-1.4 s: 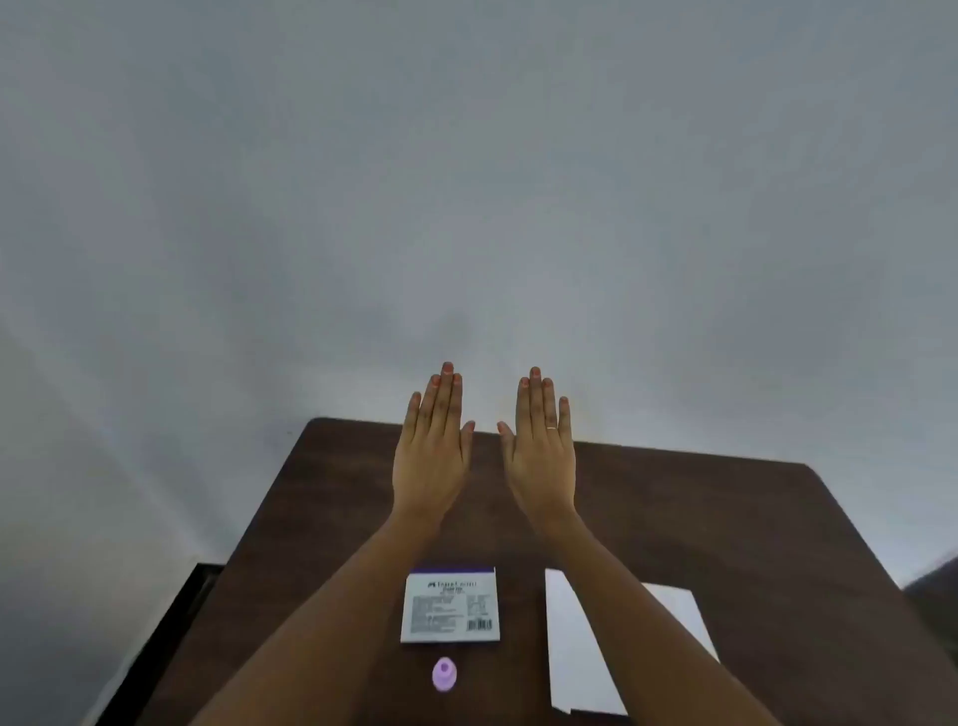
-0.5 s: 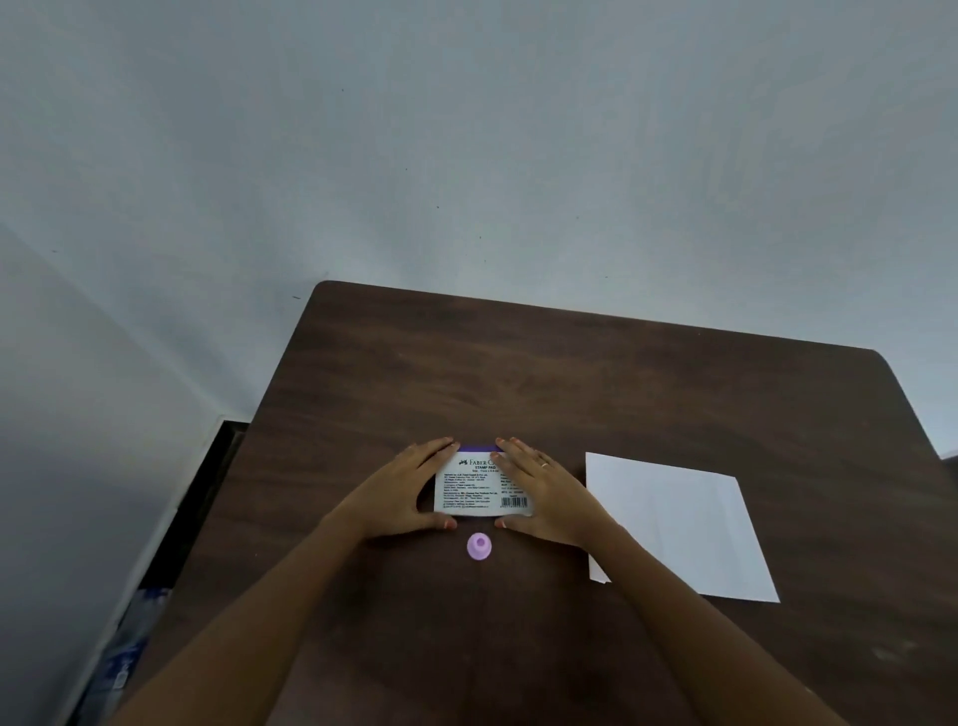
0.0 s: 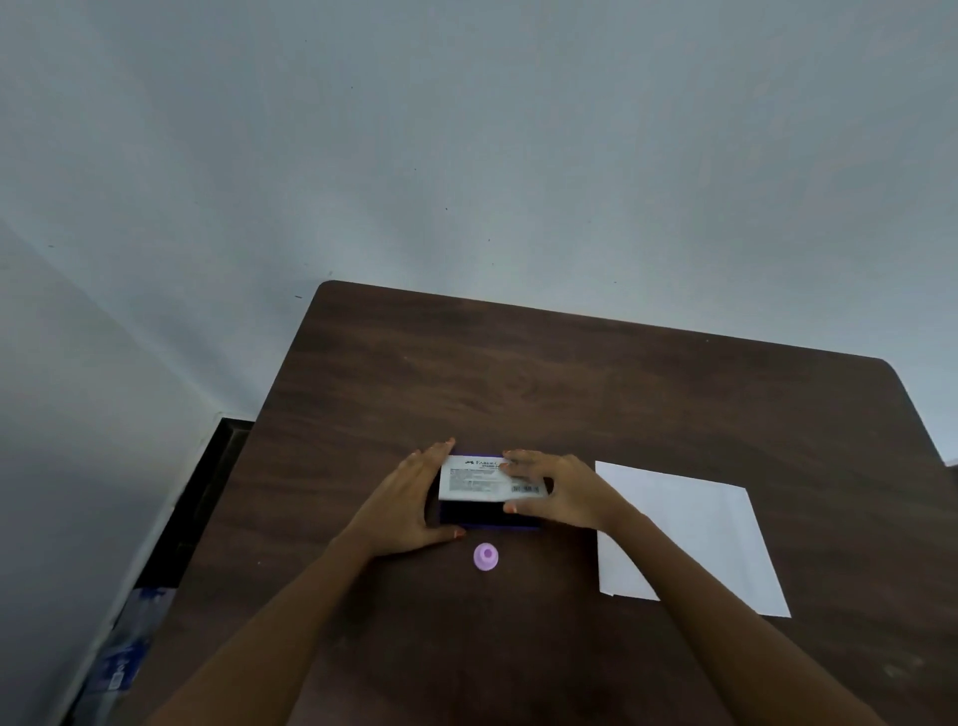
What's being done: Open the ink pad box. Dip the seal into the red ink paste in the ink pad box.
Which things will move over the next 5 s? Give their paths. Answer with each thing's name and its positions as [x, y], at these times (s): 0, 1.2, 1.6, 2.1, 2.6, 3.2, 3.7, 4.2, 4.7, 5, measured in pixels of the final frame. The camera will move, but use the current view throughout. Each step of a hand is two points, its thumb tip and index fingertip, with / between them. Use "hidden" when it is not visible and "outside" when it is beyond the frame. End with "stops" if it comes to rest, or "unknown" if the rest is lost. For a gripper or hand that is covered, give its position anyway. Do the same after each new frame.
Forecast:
purple ink pad box with white lid: [489, 489] [496, 475] [488, 459] stops
small pink seal stamp: [486, 555] [486, 555] [485, 559] [492, 568] [515, 557] [553, 532] [526, 509] [491, 487] [467, 479] [456, 482]
round stamp cap with yellow smiley: hidden hidden hidden [474, 562] [469, 557] [495, 573] stops
left hand: [466, 529]/[454, 437] [476, 530]/[452, 443] [435, 522]/[448, 495] [482, 572]/[480, 542] [474, 572]/[470, 541] [515, 584]/[502, 536] [441, 515]/[444, 497] [429, 506]/[431, 483] [467, 531]/[443, 455] [463, 525]/[439, 455]
right hand: [505, 503]/[498, 463] [517, 430]/[514, 420] [460, 559]/[465, 530] [480, 560]/[489, 542] [522, 551]/[520, 533] [556, 529]/[552, 515] [534, 497]/[525, 489] [502, 490]/[503, 471] [475, 476]/[478, 452] [462, 478]/[460, 460]

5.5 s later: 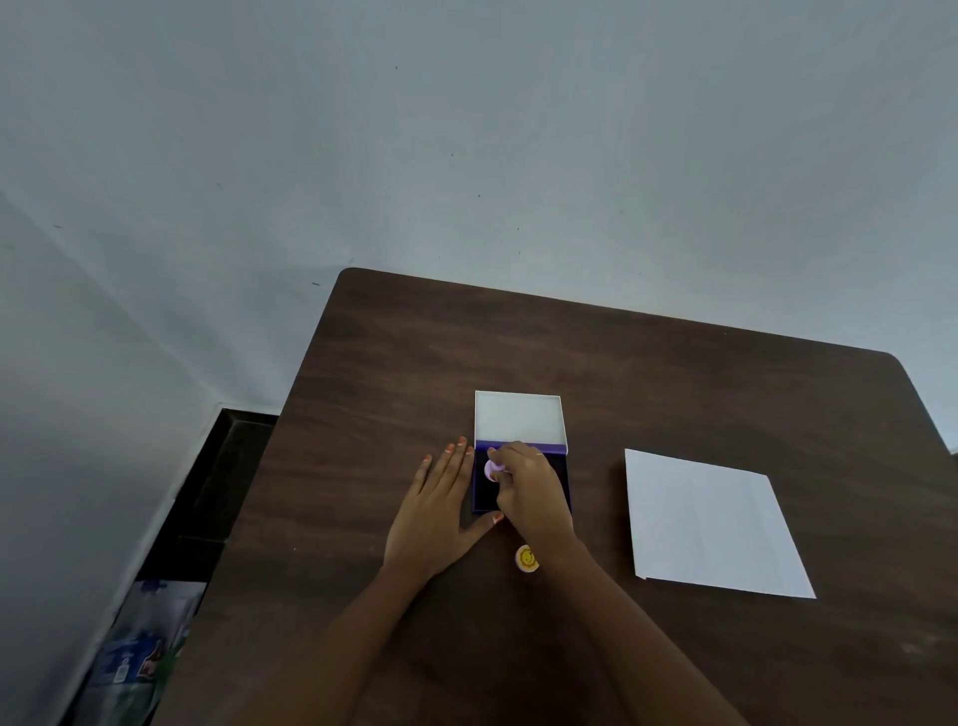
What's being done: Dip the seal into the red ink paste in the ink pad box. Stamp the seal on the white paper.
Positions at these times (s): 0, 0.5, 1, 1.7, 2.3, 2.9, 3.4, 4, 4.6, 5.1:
small pink seal stamp: [494, 470] [507, 456] [587, 450] [866, 506] [823, 491] [766, 485] [757, 486] [757, 486] [816, 486] [815, 488]
left hand: [498, 510]/[472, 443] [499, 509]/[473, 443] [484, 493]/[462, 438] [792, 539]/[752, 470] [795, 570]/[728, 489] [798, 567]/[729, 492] [793, 569]/[728, 495] [794, 571]/[728, 496] [794, 567]/[724, 485] [793, 563]/[727, 481]
right hand: [494, 472]/[491, 451] [509, 457]/[511, 442] [592, 456]/[575, 440] [870, 506]/[877, 498] [826, 487]/[829, 479] [762, 486]/[761, 480] [755, 488]/[753, 480] [753, 488]/[752, 482] [818, 488]/[818, 484] [819, 489]/[815, 484]

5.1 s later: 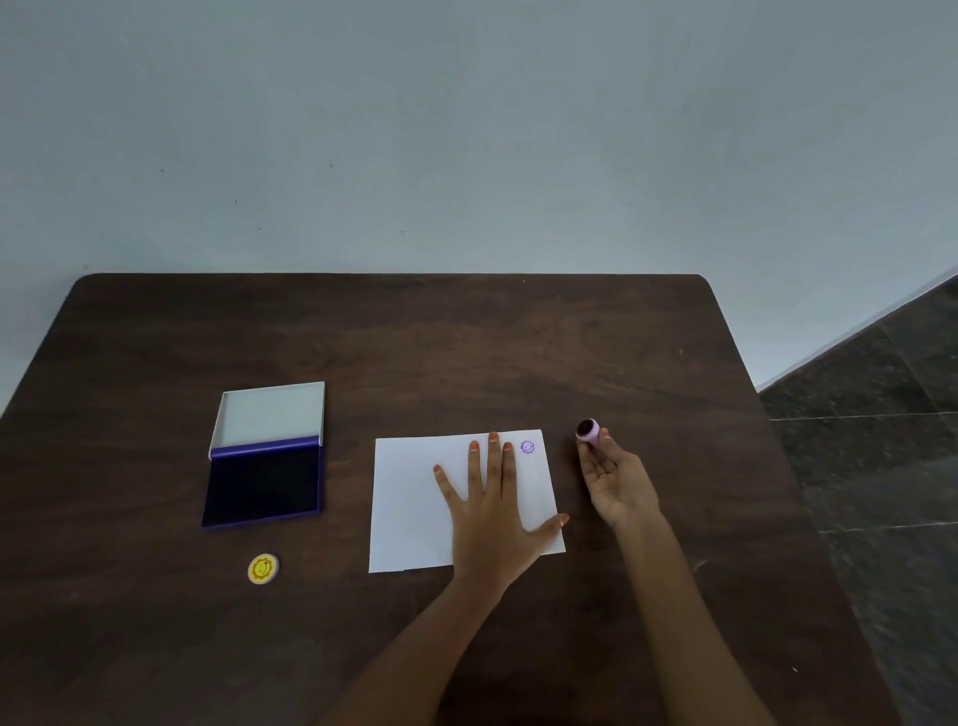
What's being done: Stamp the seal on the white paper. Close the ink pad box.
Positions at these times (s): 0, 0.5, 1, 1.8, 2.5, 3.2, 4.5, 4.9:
small pink seal stamp: [588, 433] [596, 433] [496, 432] [298, 522] [249, 527] [243, 531] [254, 561] [254, 561]
round stamp cap with yellow smiley: [263, 569] [263, 569] [263, 569] [246, 565] [206, 548] [208, 553] hidden hidden
left hand: [564, 516]/[504, 441] [564, 516]/[505, 439] [373, 475]/[361, 442] [254, 562]/[259, 547] [201, 548]/[217, 532] [202, 552]/[224, 527] [184, 459]/[188, 438] [213, 427]/[217, 408]
right hand: [591, 433]/[588, 429] [605, 435]/[601, 431] [499, 433]/[490, 432] [282, 529]/[279, 519] [232, 525]/[236, 512] [207, 536]/[226, 526] [285, 446]/[301, 432] [326, 408]/[333, 397]

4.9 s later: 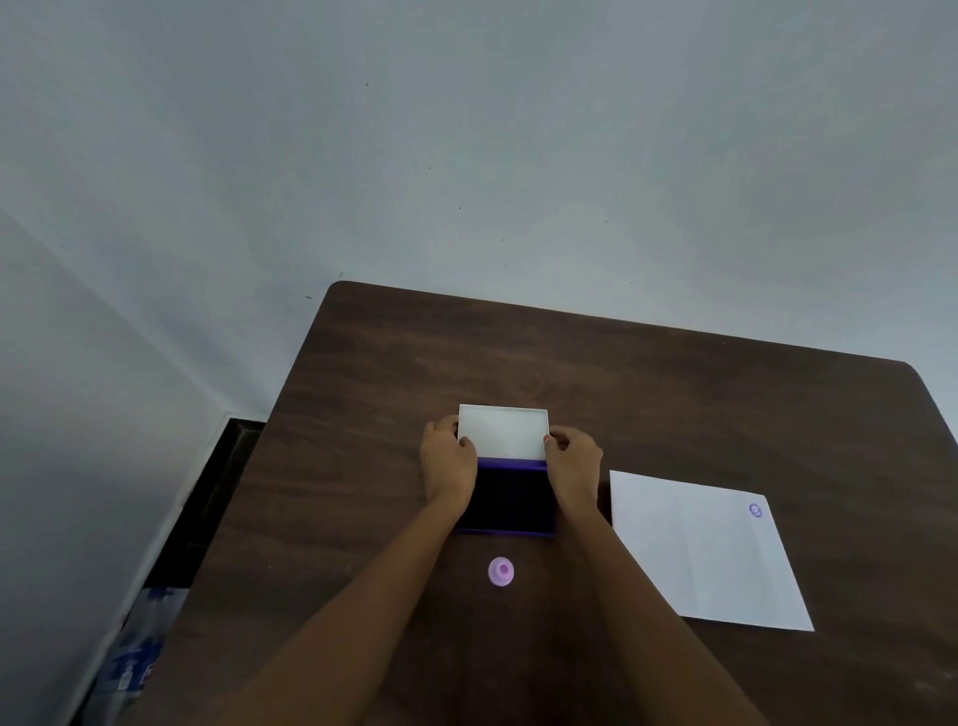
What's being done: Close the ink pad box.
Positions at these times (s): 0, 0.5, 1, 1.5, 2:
purple ink pad box with white lid: [504, 467] [506, 465] [509, 496] [502, 503] [516, 515]
left hand: [461, 437]/[459, 419] [462, 426]/[455, 413] [470, 478]/[464, 464] [452, 531]/[461, 525] [482, 495]/[472, 446]
right hand: [554, 437]/[554, 427] [554, 421]/[563, 408] [562, 482]/[556, 469] [549, 536]/[544, 526] [552, 517]/[562, 478]

